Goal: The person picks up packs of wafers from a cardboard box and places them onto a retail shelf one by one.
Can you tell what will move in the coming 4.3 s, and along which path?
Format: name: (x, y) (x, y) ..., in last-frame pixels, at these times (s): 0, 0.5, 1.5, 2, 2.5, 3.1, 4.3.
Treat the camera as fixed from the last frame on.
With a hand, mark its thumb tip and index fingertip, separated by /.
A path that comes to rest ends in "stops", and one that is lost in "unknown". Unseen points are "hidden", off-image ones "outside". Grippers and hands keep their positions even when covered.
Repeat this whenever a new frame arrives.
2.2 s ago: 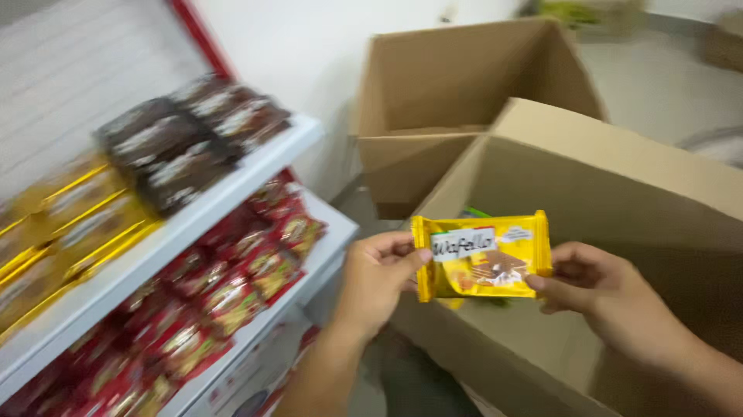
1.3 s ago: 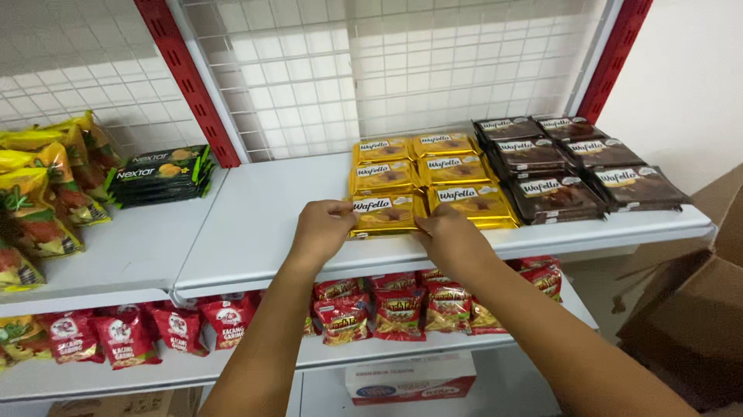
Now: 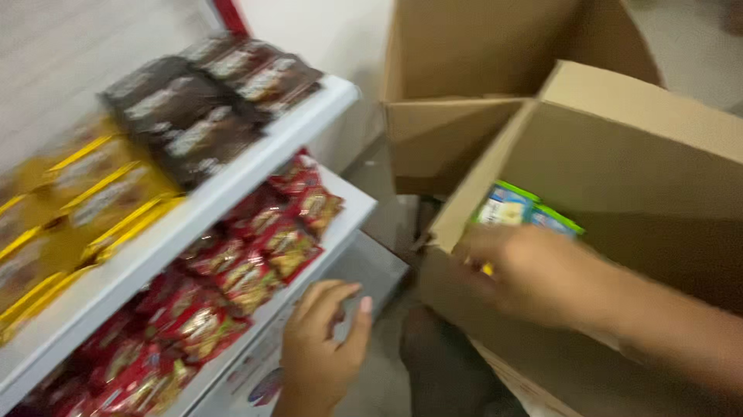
yellow Wafello wafer pack: (486, 268) (486, 268) (508, 256) (623, 232) (416, 268) outside outside
left hand: (366, 303)/(362, 289) (517, 230)/(503, 232) (508, 218)/(499, 216) (572, 228)/(565, 221) (347, 299)/(355, 278) outside outside
right hand: (469, 274)/(467, 279) (547, 310)/(541, 304) (507, 275)/(506, 266) (661, 266)/(632, 245) (484, 274)/(474, 248) (49, 247)/(40, 225) (19, 208)/outside

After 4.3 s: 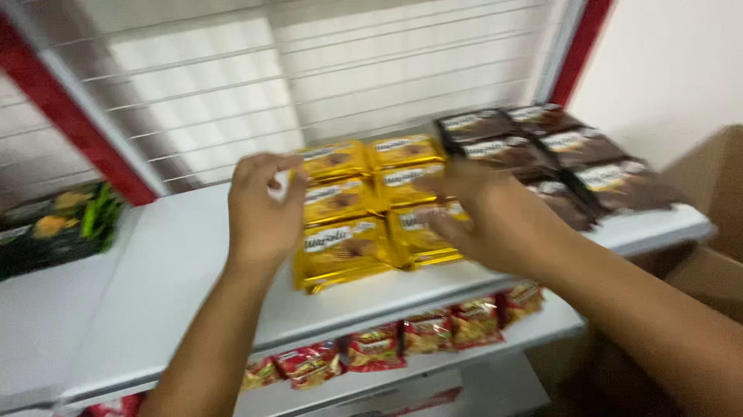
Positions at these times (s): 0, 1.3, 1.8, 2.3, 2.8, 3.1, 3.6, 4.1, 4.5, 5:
yellow Wafello wafer pack: hidden outside outside outside outside outside (449, 177) (393, 142) (394, 142) (403, 146)
left hand: (296, 173)/(299, 159) outside outside outside outside outside (397, 212)/(390, 189) (354, 153)/(359, 150) (358, 149)/(360, 149) (509, 331)/(502, 313)
right hand: (427, 215)/(411, 187) outside outside outside outside outside (501, 209)/(498, 187) (430, 150)/(427, 147) (431, 158)/(431, 155) (739, 395)/(697, 346)

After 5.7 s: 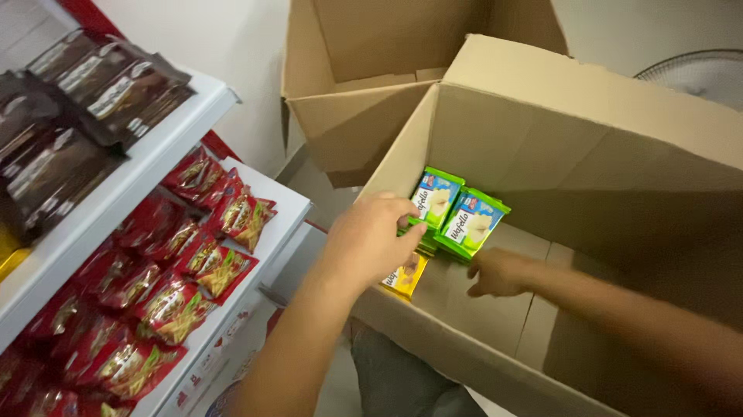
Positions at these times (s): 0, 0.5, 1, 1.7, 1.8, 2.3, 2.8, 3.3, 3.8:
yellow Wafello wafer pack: (404, 272) (412, 256) (415, 272) (443, 225) (436, 231) outside outside outside outside
left hand: (417, 228)/(414, 219) (420, 226)/(411, 227) (420, 226)/(411, 225) (395, 230)/(408, 211) (389, 233)/(401, 213) (55, 308)/(23, 281) outside outside outside
right hand: (472, 289)/(471, 275) (410, 284)/(411, 276) (423, 279)/(425, 257) (530, 213)/(508, 203) (524, 211)/(512, 204) (208, 275)/(188, 196) outside outside (71, 231)/(52, 202)

